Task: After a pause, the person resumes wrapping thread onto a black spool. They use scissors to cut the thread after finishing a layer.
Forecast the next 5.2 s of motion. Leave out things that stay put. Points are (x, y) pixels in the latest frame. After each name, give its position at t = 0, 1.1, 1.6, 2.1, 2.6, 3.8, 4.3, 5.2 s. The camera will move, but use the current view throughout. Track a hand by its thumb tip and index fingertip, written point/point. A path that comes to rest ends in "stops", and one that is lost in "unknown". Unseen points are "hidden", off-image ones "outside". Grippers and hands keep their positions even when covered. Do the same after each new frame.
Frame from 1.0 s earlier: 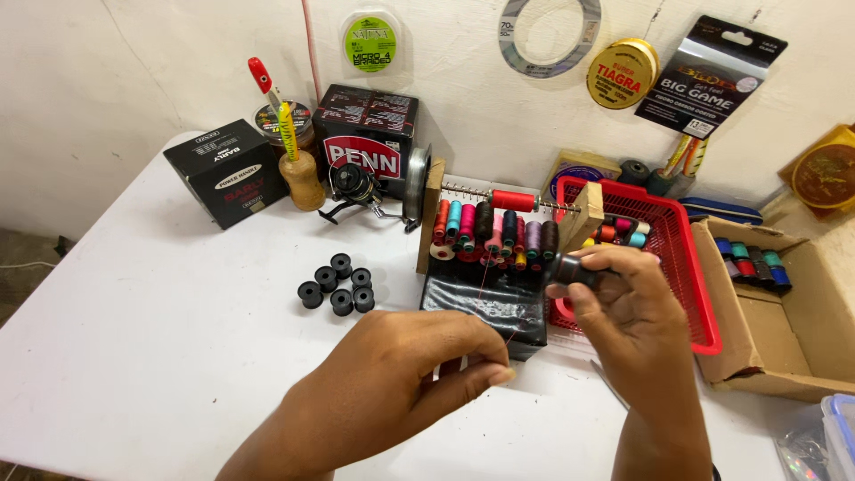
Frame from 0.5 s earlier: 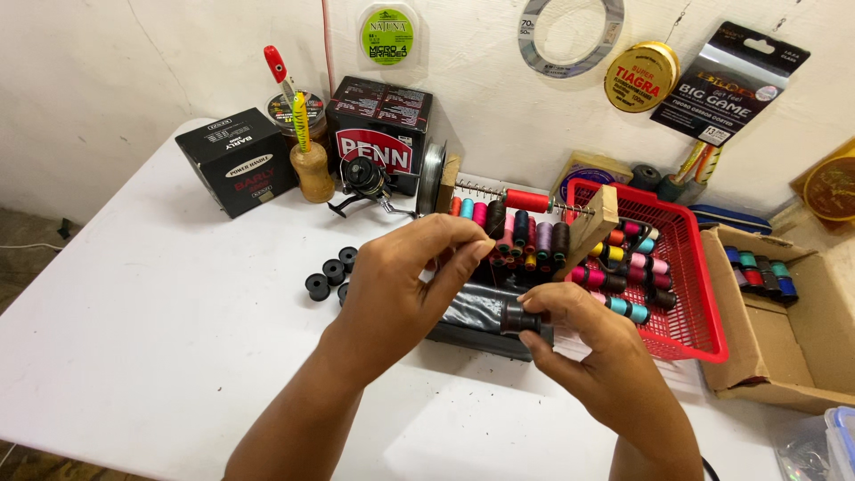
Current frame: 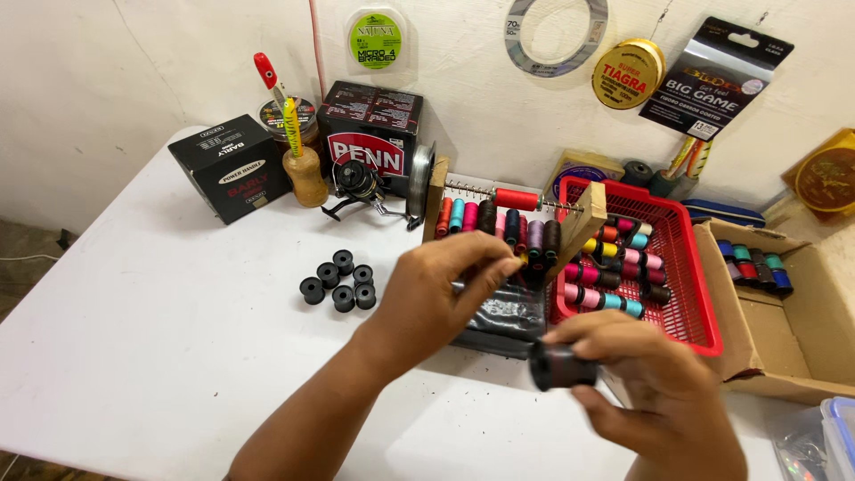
black plastic spool: (562, 365) (575, 282) (533, 348) (671, 332) (594, 273) (656, 354) (607, 280) (578, 391)
strand of red thread: (521, 263) (508, 335) (509, 275) (515, 313) (521, 351) hidden (517, 345) (537, 302)
left hand: (513, 267)/(512, 266) (512, 358)/(508, 352) (503, 268)/(502, 268) (540, 348)/(539, 325) (515, 374)/(509, 370) (539, 345)/(531, 336) (528, 397)/(514, 385) (530, 300)/(521, 303)
right hand: (574, 392)/(585, 352) (575, 307)/(584, 278) (539, 372)/(541, 341) (688, 368)/(719, 330) (593, 294)/(612, 268) (681, 384)/(695, 346) (608, 303)/(626, 280) (592, 415)/(600, 376)

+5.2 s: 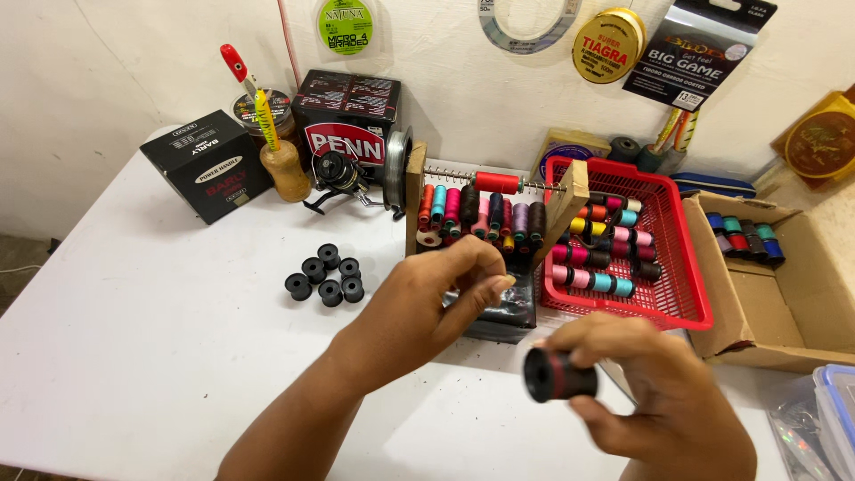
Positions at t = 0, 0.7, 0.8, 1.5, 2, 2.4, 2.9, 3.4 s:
black plastic spool: (560, 375) (563, 278) (547, 291) (511, 364) (614, 342) (632, 252) (522, 329) (555, 350)
strand of red thread: (514, 287) (492, 323) (496, 314) hidden hidden hidden hidden hidden
left hand: (507, 286)/(499, 289) (499, 353)/(505, 289) (493, 338)/(501, 283) (482, 260)/(497, 230) (523, 286)/(529, 276) (528, 336)/(517, 332) (494, 288)/(491, 291) (520, 293)/(509, 286)
right hand: (575, 399)/(580, 359) (561, 302)/(575, 274) (544, 315)/(553, 286) (521, 390)/(520, 359) (638, 369)/(647, 330) (637, 274)/(671, 257) (528, 357)/(527, 325) (571, 374)/(571, 336)

